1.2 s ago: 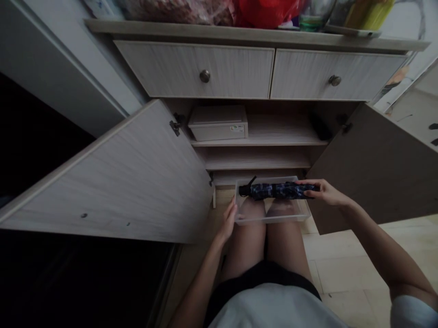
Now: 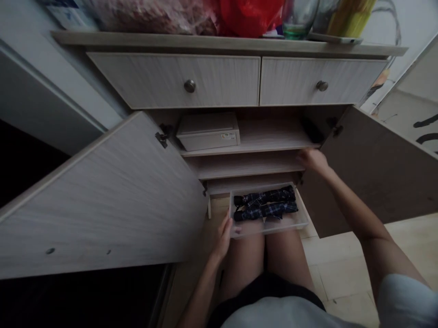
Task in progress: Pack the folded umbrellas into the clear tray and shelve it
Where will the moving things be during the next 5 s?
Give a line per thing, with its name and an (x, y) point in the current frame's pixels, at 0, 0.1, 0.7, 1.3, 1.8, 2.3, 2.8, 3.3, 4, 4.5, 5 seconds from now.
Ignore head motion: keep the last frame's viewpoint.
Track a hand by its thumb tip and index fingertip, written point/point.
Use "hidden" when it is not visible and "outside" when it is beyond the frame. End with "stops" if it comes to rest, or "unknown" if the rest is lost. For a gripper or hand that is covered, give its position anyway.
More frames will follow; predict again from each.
blue folded umbrella: (312, 130) (312, 130) (307, 128) (289, 154) (274, 219) (266, 227) (269, 227) (271, 226) (273, 225) hidden hidden
white plastic drawer case: (209, 132) (209, 132) (209, 132) (209, 132) (209, 132) (209, 132) (209, 132) (209, 132) (214, 135) (214, 140) (214, 168)
left hand: (233, 217)/(231, 208) (234, 217)/(231, 208) (231, 216)/(229, 208) (233, 216)/(233, 208) (233, 217)/(233, 207) (232, 219)/(232, 208) (231, 218)/(234, 210) (185, 134)/(177, 136) (184, 139)/(187, 142) (186, 143)/(190, 147) (176, 178)/(181, 175)
right hand: (297, 162)/(297, 159) (307, 146)/(309, 140) (309, 136)/(315, 132) (305, 162)/(306, 158) (301, 218)/(293, 209) (293, 225)/(283, 218) (294, 201)/(287, 196) (300, 200)/(290, 198) (300, 199)/(291, 195) unknown

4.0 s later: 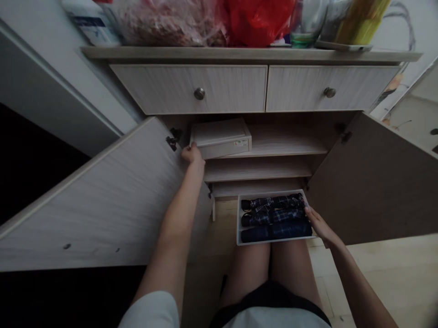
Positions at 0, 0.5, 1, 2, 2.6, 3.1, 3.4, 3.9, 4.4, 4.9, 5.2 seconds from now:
clear plastic tray: (274, 219) hidden hidden (303, 197) (305, 202) (304, 203) hidden hidden hidden hidden hidden
black patterned folded umbrella: (272, 202) hidden hidden (300, 185) (303, 185) hidden hidden hidden hidden hidden hidden
navy plaid folded umbrella: (274, 217) hidden hidden (301, 197) (305, 199) hidden hidden hidden hidden hidden hidden
blue folded umbrella: (276, 232) hidden hidden (304, 213) (309, 217) hidden hidden hidden hidden hidden hidden
white plastic drawer case: (221, 138) (221, 144) (219, 172) (227, 193) (258, 199) (260, 197) (261, 181) (262, 146) (261, 144) (262, 141) (262, 137)
left hand: (192, 142)/(195, 145) (194, 146)/(198, 150) (183, 181)/(188, 177) (184, 207)/(193, 202) (216, 211)/(220, 205) (219, 211)/(222, 205) (223, 190)/(228, 188) (240, 157)/(236, 161) (242, 152)/(238, 157) (258, 161)/(251, 148) (258, 157)/(251, 142)

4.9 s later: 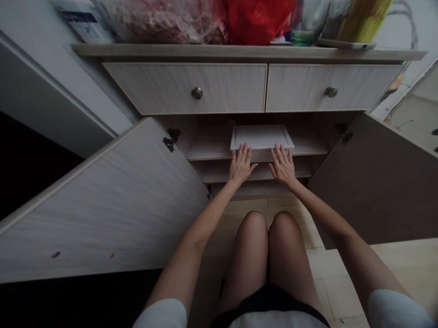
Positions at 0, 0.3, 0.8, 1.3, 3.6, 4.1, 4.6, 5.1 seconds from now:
white plastic drawer case: (261, 142) (261, 138) (259, 135) (258, 133) (262, 134) (262, 134) hidden hidden
light wood cabinet door: (123, 206) (123, 206) (123, 206) (123, 206) (145, 206) (204, 171) (217, 161) (214, 158)
light wood cabinet door: (376, 182) (376, 182) (376, 182) (376, 182) (368, 185) (318, 165) (306, 158) (307, 154)
left hand: (257, 163)/(250, 149) (258, 159)/(250, 143) (256, 147)/(249, 133) (256, 140)/(249, 127) (125, 257)/(127, 246) (220, 206)/(217, 203) (254, 164)/(254, 164) (258, 151)/(257, 152)
right hand: (270, 164)/(271, 148) (268, 159)/(270, 144) (266, 146)/(268, 134) (264, 140)/(267, 129) (408, 227)/(398, 229) (311, 193)/(307, 190) (276, 161)/(275, 163) (270, 150)/(269, 153)

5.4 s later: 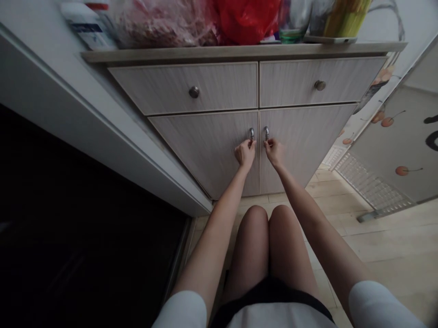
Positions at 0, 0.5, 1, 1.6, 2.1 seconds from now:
left hand: (254, 142)/(254, 143) (255, 142)/(252, 140) (238, 163)/(237, 145) (238, 164)/(241, 153) (250, 153)/(250, 146)
right hand: (265, 141)/(265, 144) (263, 140)/(266, 141) (283, 177)/(272, 148) (278, 162)/(276, 148) (275, 146)/(272, 142)

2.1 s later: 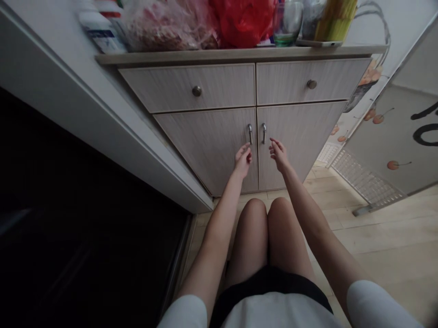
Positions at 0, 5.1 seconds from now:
left hand: (248, 148)/(248, 142) (194, 136)/(198, 140)
right hand: (271, 142)/(269, 138) (298, 128)/(293, 139)

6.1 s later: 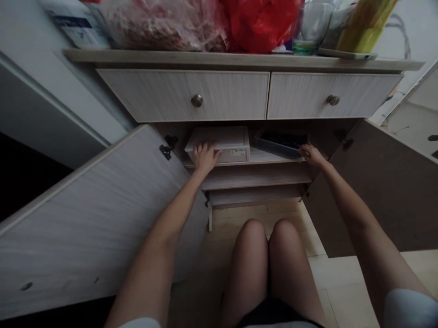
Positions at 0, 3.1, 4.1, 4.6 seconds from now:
left hand: (222, 150)/(218, 143) (259, 157)/(261, 146) (259, 159)/(259, 147) unknown
right hand: (297, 152)/(298, 155) (300, 139)/(318, 129) (307, 139)/(310, 137) unknown

